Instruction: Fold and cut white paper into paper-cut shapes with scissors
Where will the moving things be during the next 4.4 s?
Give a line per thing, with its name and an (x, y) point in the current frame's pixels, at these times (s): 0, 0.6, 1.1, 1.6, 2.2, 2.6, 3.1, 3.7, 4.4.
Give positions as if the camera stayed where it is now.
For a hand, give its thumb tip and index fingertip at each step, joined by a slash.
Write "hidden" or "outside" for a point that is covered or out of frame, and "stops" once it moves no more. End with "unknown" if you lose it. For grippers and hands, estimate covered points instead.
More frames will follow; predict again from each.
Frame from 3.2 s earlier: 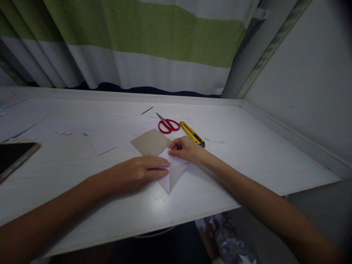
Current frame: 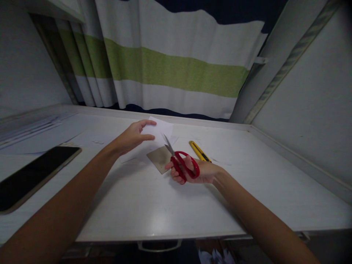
left hand: (157, 137)/(158, 125) (157, 138)/(158, 125) (158, 138)/(159, 126) (157, 137)/(158, 124) (157, 135)/(158, 123) (157, 136)/(158, 124) (157, 136)/(158, 124) (156, 136)/(157, 124) (150, 134)/(150, 123)
right hand: (180, 154)/(168, 168) (185, 156)/(169, 169) (185, 155)/(172, 168) (179, 152)/(169, 167) (177, 153)/(170, 168) (177, 152)/(170, 169) (177, 152)/(175, 169) (176, 152)/(176, 168) (181, 157)/(182, 172)

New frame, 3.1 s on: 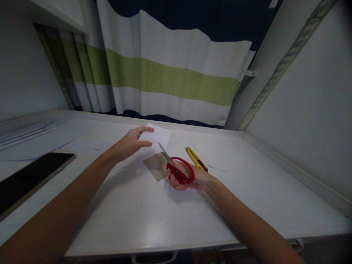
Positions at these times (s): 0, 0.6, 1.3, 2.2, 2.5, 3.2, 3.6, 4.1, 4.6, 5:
creased white paper square: (156, 138) (155, 138) (150, 136) (170, 147) (174, 144) (158, 134) (157, 130) (162, 135) stops
red-handled scissors: (174, 164) (174, 164) (178, 166) (190, 149) (194, 149) (182, 154) (181, 162) (179, 165) stops
left hand: (154, 143)/(155, 131) (153, 143)/(155, 132) (147, 141)/(148, 130) (163, 146)/(166, 144) (172, 152)/(173, 146) (155, 140)/(153, 133) (153, 137)/(151, 130) (157, 140)/(155, 133) stops
right hand: (173, 160)/(171, 176) (173, 159)/(172, 175) (178, 165)/(178, 180) (181, 156)/(186, 154) (182, 152)/(187, 149) (176, 164)/(180, 155) (182, 159)/(173, 171) (185, 159)/(168, 175) (186, 157)/(169, 175) (185, 158)/(171, 174)

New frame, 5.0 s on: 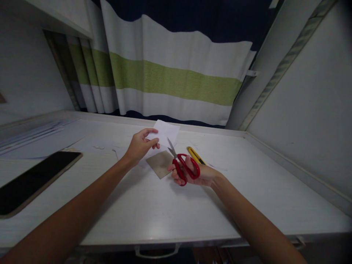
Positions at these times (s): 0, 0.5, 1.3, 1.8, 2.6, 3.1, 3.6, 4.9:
creased white paper square: (165, 136) (164, 135) (163, 136) (163, 136) (162, 134) (167, 154) (173, 147) (155, 130)
red-handled scissors: (180, 161) (180, 161) (180, 160) (180, 160) (180, 159) (192, 149) (196, 148) (183, 160)
left hand: (161, 139)/(159, 133) (160, 140)/(159, 133) (159, 141)/(159, 133) (159, 141)/(159, 133) (157, 139)/(157, 132) (159, 155)/(166, 150) (173, 153)/(176, 143) (153, 139)/(153, 127)
right hand: (187, 156)/(173, 171) (182, 154)/(170, 170) (179, 156)/(172, 172) (180, 154)/(175, 173) (179, 156)/(178, 173) (181, 154)/(188, 155) (183, 151)/(188, 152) (176, 171)/(176, 164)

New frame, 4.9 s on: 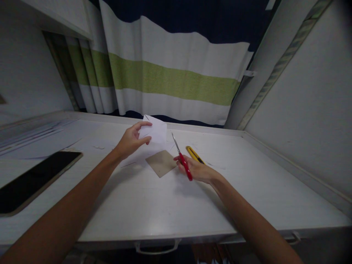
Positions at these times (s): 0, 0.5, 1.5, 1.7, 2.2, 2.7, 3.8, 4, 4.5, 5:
creased white paper square: (154, 130) (158, 133) (159, 137) (159, 137) (159, 137) (159, 138) (159, 137) (159, 137) (159, 136) (163, 155)
red-handled scissors: (182, 158) (180, 161) (180, 161) (180, 161) (181, 162) (180, 162) (180, 160) (180, 160) (180, 160) (190, 149)
left hand: (152, 139)/(152, 127) (156, 140)/(157, 127) (158, 142)/(159, 130) (158, 142)/(160, 131) (158, 143)/(160, 131) (158, 143)/(160, 130) (158, 143)/(160, 131) (157, 143)/(160, 131) (156, 142)/(158, 130) (153, 156)/(166, 148)
right hand: (175, 169)/(175, 163) (186, 160)/(172, 171) (184, 156)/(175, 172) (184, 156)/(175, 171) (184, 156)/(175, 171) (182, 156)/(172, 171) (180, 156)/(176, 174) (179, 155)/(177, 174) (178, 156)/(178, 174) (179, 154)/(185, 155)

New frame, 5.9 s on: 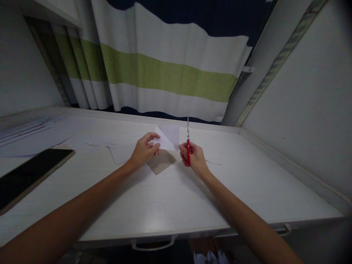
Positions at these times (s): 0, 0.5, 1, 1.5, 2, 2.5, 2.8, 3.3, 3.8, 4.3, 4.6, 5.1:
creased white paper square: (167, 138) (153, 131) (153, 129) (151, 126) (158, 134) stops
red-handled scissors: (188, 144) (178, 149) (176, 153) (175, 158) stops
left hand: (162, 145)/(161, 138) (151, 137)/(151, 130) (151, 136)/(150, 128) (149, 132)/(148, 124) (155, 138)/(155, 130) stops
right hand: (179, 146)/(181, 149) (175, 156)/(176, 151) (169, 164)/(175, 157) (172, 157)/(167, 167) (178, 153)/(167, 168) (179, 152)/(166, 167) (177, 152)/(166, 167) (176, 153)/(166, 168) (175, 153)/(165, 167) (176, 150)/(168, 168) (176, 149)/(168, 167) (173, 152)/(169, 166)

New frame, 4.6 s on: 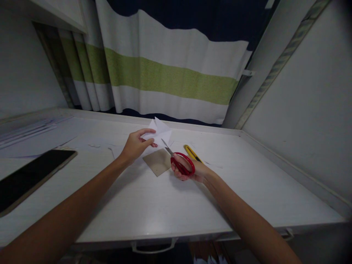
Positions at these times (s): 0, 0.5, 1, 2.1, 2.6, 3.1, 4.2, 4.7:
creased white paper square: (158, 135) (158, 135) (158, 133) (157, 161) (159, 167) (160, 179) (163, 173) (163, 174)
red-handled scissors: (176, 158) (176, 158) (175, 158) (180, 154) (183, 155) stops
left hand: (156, 140)/(156, 132) (156, 140)/(156, 131) (155, 141)/(154, 132) (158, 159)/(157, 160) (156, 173)/(161, 164) (153, 168)/(168, 164) (156, 174)/(161, 171) (157, 173)/(164, 173)
right hand: (177, 151)/(169, 169) (174, 154)/(169, 168) (173, 157)/(178, 171) (182, 155)/(184, 151) (163, 163)/(167, 157) (165, 169)/(166, 167) (166, 166)/(165, 170) (167, 168)/(165, 172)

